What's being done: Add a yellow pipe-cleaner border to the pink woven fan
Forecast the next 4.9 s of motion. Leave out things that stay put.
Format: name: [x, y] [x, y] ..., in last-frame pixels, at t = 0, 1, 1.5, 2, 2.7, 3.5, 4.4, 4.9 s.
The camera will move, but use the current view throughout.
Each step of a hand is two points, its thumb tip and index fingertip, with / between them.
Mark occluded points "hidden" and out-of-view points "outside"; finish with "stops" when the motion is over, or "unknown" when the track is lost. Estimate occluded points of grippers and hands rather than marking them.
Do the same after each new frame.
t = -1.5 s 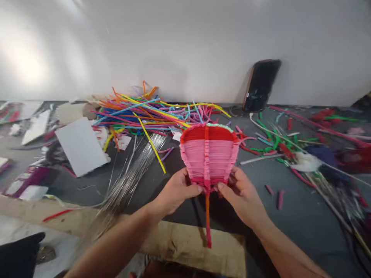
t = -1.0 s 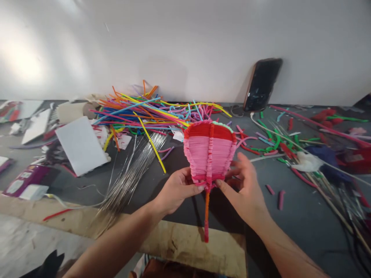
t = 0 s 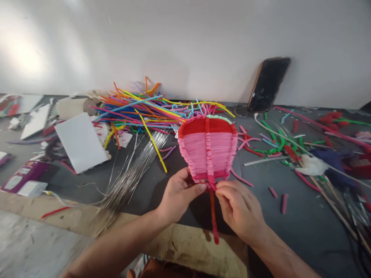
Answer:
pink and red woven fan: [208, 151] [198, 154] [205, 155] [200, 154] [209, 156] [207, 156] [202, 155] [212, 156]
left hand: [208, 186]/[205, 174] [209, 185]/[202, 176] [214, 188]/[208, 176] [209, 184]/[203, 174] [213, 191]/[208, 180] [211, 187]/[207, 179] [213, 189]/[211, 180] [212, 188]/[206, 170]
right hand: [220, 192]/[215, 195] [215, 194]/[208, 194] [214, 196]/[207, 190] [224, 189]/[220, 187] [221, 181]/[228, 170] [218, 186]/[218, 187] [219, 188]/[216, 189] [225, 182]/[224, 188]

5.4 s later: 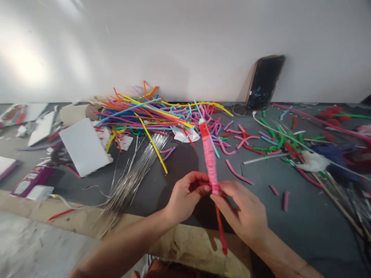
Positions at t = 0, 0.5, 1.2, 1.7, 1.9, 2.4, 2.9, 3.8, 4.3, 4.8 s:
pink and red woven fan: [210, 158] [206, 160] [209, 160] [196, 166] [201, 165] [214, 156] [218, 153] [212, 153] [199, 151] [197, 153]
left hand: [213, 188]/[210, 182] [205, 180]/[199, 179] [209, 187]/[209, 188] [206, 187]/[215, 183] [203, 188]/[211, 183] [210, 189]/[209, 186] [209, 188]/[210, 183] [208, 186]/[207, 184] [205, 178]/[204, 175] [209, 182]/[210, 179]
right hand: [216, 194]/[213, 189] [206, 197]/[203, 204] [207, 198]/[213, 197] [212, 191]/[209, 195] [211, 188]/[212, 197] [212, 188]/[215, 194] [212, 186]/[213, 190] [209, 187]/[205, 185] [215, 187]/[220, 182] [216, 185]/[210, 184]

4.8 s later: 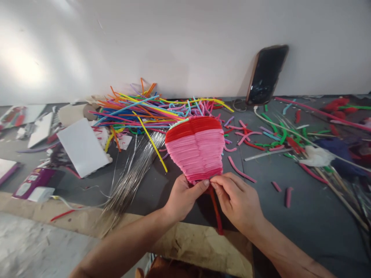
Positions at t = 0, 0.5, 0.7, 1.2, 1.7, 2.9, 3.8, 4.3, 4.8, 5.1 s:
pink and red woven fan: [197, 151] [193, 149] [196, 148] [200, 149] [201, 149] [195, 191] [198, 184] [191, 176] [200, 185] [205, 192]
long pink pipe cleaner: hidden hidden hidden hidden hidden hidden [250, 102] [260, 173] [267, 220] [245, 205]
left hand: [209, 181]/[211, 178] [206, 178]/[210, 173] [209, 180]/[213, 177] [207, 181]/[209, 182] [207, 182]/[208, 179] [162, 231]/[175, 216] [175, 217]/[181, 206] [180, 228]/[182, 228] [197, 228]/[195, 227] [179, 222]/[182, 214]
right hand: [216, 183]/[210, 183] [214, 184]/[214, 180] [215, 182]/[218, 178] [214, 184]/[213, 183] [208, 185]/[207, 184] [178, 124]/[178, 116] [288, 189]/[289, 193] unknown

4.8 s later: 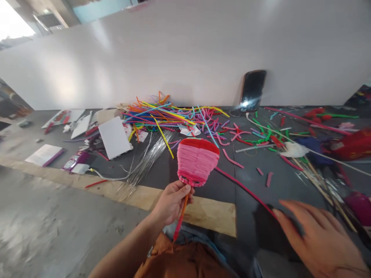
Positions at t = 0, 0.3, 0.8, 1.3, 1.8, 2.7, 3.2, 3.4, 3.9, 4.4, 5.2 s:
pink and red woven fan: [197, 162] [200, 168] [201, 166] [204, 168] [202, 169] [199, 168] [201, 167] [201, 167] [203, 167] stops
long pink pipe cleaner: [246, 190] [233, 183] [265, 189] [258, 165] [221, 173] [222, 172] [214, 202] [212, 215] [214, 218] [238, 189] [263, 191]
left hand: [192, 185]/[191, 190] [180, 185]/[182, 184] [217, 191]/[221, 164] [207, 172]/[208, 151] [198, 174]/[198, 155] [197, 220]/[201, 193] [189, 219]/[196, 196] [190, 221]/[198, 195] [189, 223]/[198, 195] [198, 205]/[201, 193] [198, 181]/[190, 176]
right hand: [271, 209]/[270, 196] [244, 186]/[246, 189] [290, 206]/[290, 207] [244, 168]/[244, 164] [217, 166]/[212, 154] [216, 164]/[213, 154] [217, 190]/[204, 180] [214, 206]/[201, 194] [216, 207]/[201, 196] [250, 198]/[243, 191] [243, 183]/[241, 181]

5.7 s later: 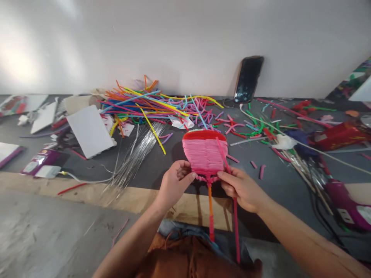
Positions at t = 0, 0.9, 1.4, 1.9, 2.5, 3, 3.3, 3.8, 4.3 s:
pink and red woven fan: [205, 155] [204, 142] [203, 141] [198, 140] [199, 141] [201, 141] [209, 139] [206, 139] [209, 142]
long pink pipe cleaner: [234, 192] [220, 175] [220, 174] [220, 173] [221, 171] [219, 171] [227, 171] [227, 166] [227, 165]
left hand: [196, 173]/[191, 167] [207, 159]/[205, 155] [206, 159]/[206, 155] [202, 156]/[203, 152] [203, 157]/[205, 154] [204, 157]/[207, 155] [197, 150]/[199, 150] stops
right hand: [216, 172]/[219, 175] [208, 161]/[211, 163] [211, 160]/[211, 162] [211, 160]/[209, 161] [212, 160]/[213, 161] [210, 157]/[210, 163] [217, 156]/[216, 160] [219, 152]/[222, 160] [221, 150]/[224, 160]

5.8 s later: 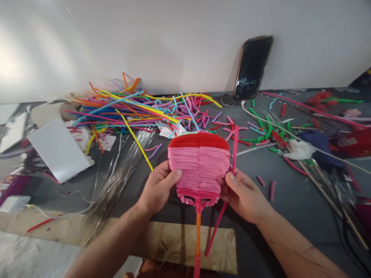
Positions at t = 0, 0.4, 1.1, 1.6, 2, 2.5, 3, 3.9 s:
pink and red woven fan: [199, 168] [202, 167] [203, 168] [200, 171] [199, 187] [211, 166] [202, 160] [201, 164]
long pink pipe cleaner: [229, 191] [235, 187] [239, 181] [237, 183] [237, 186] [252, 169] [226, 201] [233, 181]
left hand: [182, 172]/[184, 167] [182, 170]/[183, 166] [181, 171]/[183, 168] [177, 166]/[175, 170] [173, 161]/[172, 169] [198, 198]/[201, 192] [199, 192]/[198, 185] [197, 193]/[192, 186]
right hand: [224, 174]/[221, 178] [227, 175]/[227, 178] [234, 167]/[233, 172] [231, 166]/[227, 169] [226, 169]/[228, 175] [243, 160]/[246, 166] [211, 182]/[216, 186] [244, 191]/[232, 181]

